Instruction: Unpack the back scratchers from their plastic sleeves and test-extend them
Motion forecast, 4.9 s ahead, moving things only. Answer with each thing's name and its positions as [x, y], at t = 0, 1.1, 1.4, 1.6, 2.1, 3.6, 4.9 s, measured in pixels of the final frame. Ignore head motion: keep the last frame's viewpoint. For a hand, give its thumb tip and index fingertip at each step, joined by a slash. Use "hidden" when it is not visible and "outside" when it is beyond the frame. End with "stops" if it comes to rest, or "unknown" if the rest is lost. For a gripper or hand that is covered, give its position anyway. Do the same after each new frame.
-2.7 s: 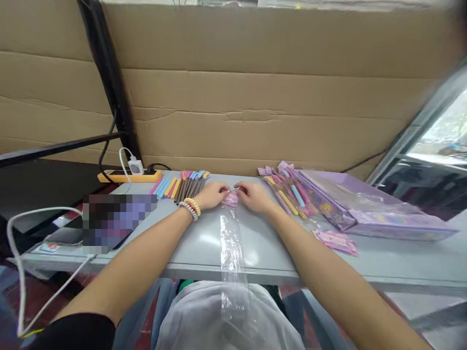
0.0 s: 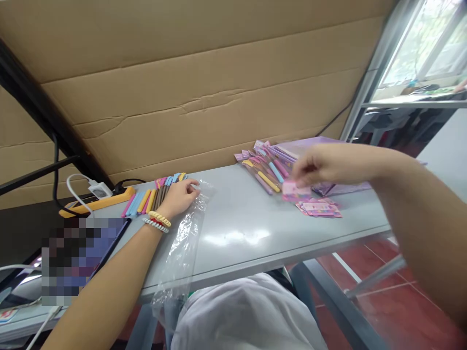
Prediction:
clear plastic sleeve: [181, 248] [213, 218] [210, 210] [207, 200] [315, 131] hidden hidden
pink label card: [293, 190] [311, 204] stops
yellow telescopic back scratcher: [262, 176] [262, 176] [262, 176] [262, 176] [262, 176] [258, 171] [198, 181]
left hand: [199, 191]/[200, 187] [197, 176]/[190, 176] [188, 176]/[178, 171] [183, 168]/[176, 168] [202, 185]/[199, 179] [178, 192]/[172, 196] [200, 173]/[194, 178]
right hand: [288, 161]/[302, 168] [207, 228]/[213, 202] [212, 239]/[222, 197] [224, 236]/[215, 212] [315, 145]/[318, 138] [257, 176]/[258, 177] [212, 193]/[214, 191]

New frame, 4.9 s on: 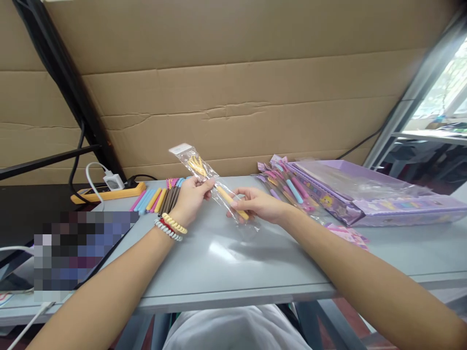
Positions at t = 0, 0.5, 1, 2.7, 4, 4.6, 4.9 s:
clear plastic sleeve: [215, 187] [201, 181] [180, 172] [204, 212] [199, 254] [202, 270] [188, 264]
purple-pink label card: [180, 150] [161, 160] [147, 164] [185, 149] [235, 199] [235, 206] [231, 204]
yellow telescopic back scratcher: [217, 189] [212, 184] [207, 183] hidden [219, 195] stops
left hand: [218, 181]/[211, 185] [210, 173]/[206, 182] [204, 171]/[203, 175] [205, 176]/[200, 182] [235, 209]/[232, 206] [236, 209]/[228, 216] [230, 204]/[221, 215]
right hand: [228, 203]/[230, 201] [241, 198]/[232, 191] [242, 194]/[238, 191] unknown

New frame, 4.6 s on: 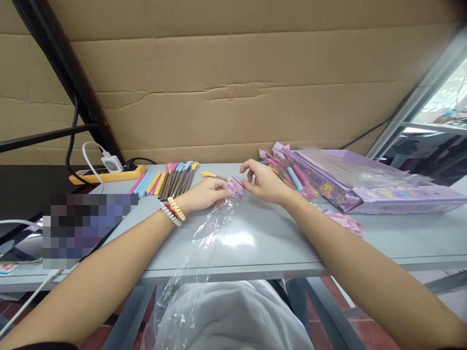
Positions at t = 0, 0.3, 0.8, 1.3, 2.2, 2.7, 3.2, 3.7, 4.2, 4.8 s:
clear plastic sleeve: [201, 248] [186, 241] [177, 242] [183, 243] [195, 231] [194, 237] [193, 239] [188, 238] [207, 238] [210, 237]
purple-pink label card: [235, 188] [232, 185] [227, 184] [233, 188] [286, 126] [336, 212] [342, 221] stops
left hand: [235, 193]/[227, 199] [230, 188]/[220, 199] [233, 182]/[221, 198] [233, 193]/[226, 198] [214, 182]/[210, 188] [213, 182]/[210, 187] [214, 183]/[212, 188] [225, 181]/[219, 187] [227, 178]/[224, 185] [229, 178]/[223, 186]
right hand: [243, 182]/[241, 174] [248, 184]/[240, 190] [237, 192]/[227, 186] [240, 184]/[240, 189] [292, 134]/[296, 141] [344, 209]/[340, 214] [343, 203]/[343, 211] [227, 170]/[229, 171] [229, 179]/[235, 185] [227, 183]/[233, 188]

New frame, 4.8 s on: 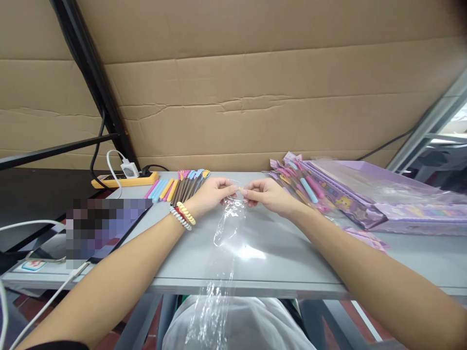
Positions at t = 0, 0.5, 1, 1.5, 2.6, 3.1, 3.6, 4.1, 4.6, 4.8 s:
clear plastic sleeve: [225, 248] [237, 225] [218, 184] [256, 149] [356, 176] stops
yellow telescopic back scratcher: [239, 188] [239, 188] [239, 188] [239, 188] [239, 188] [234, 187] [240, 172] [229, 174] [252, 187] [255, 182]
left hand: [241, 187]/[235, 195] [221, 174]/[219, 180] [184, 160]/[187, 165] [214, 170]/[199, 164] [234, 197]/[233, 185] [226, 190]/[226, 188] [232, 183]/[226, 195] [235, 174]/[228, 185] [244, 191]/[237, 202] [243, 186]/[236, 197]
right hand: [239, 193]/[244, 198] [240, 192]/[240, 187] [240, 218]/[235, 181] [267, 176]/[264, 167] [333, 164]/[345, 165] [248, 194]/[249, 188] [244, 194]/[248, 195] [246, 188]/[252, 192] [249, 185]/[249, 186] [254, 176]/[256, 179]

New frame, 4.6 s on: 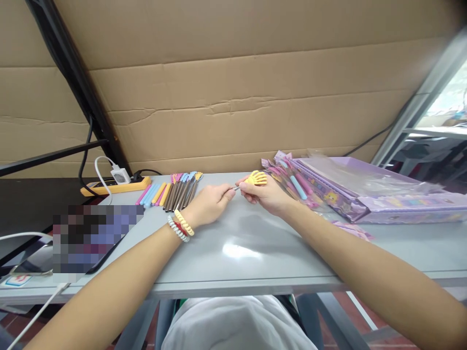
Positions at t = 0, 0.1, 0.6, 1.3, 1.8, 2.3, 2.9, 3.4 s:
yellow telescopic back scratcher: [235, 188] [237, 182] [275, 151] [273, 142] [251, 142] [249, 147] [234, 173] [258, 140]
left hand: [235, 191]/[229, 203] [233, 186]/[227, 198] [210, 172]/[204, 179] [166, 161]/[170, 164] [162, 160]/[161, 162] [164, 163]/[166, 163] [228, 181]/[220, 184] [179, 158]/[179, 164]
right hand: [238, 185]/[239, 187] [243, 177]/[246, 179] [341, 138]/[343, 138] [412, 133]/[414, 139] [383, 130]/[384, 128] [366, 99]/[350, 118] [239, 170]/[240, 170] [376, 110]/[363, 121]

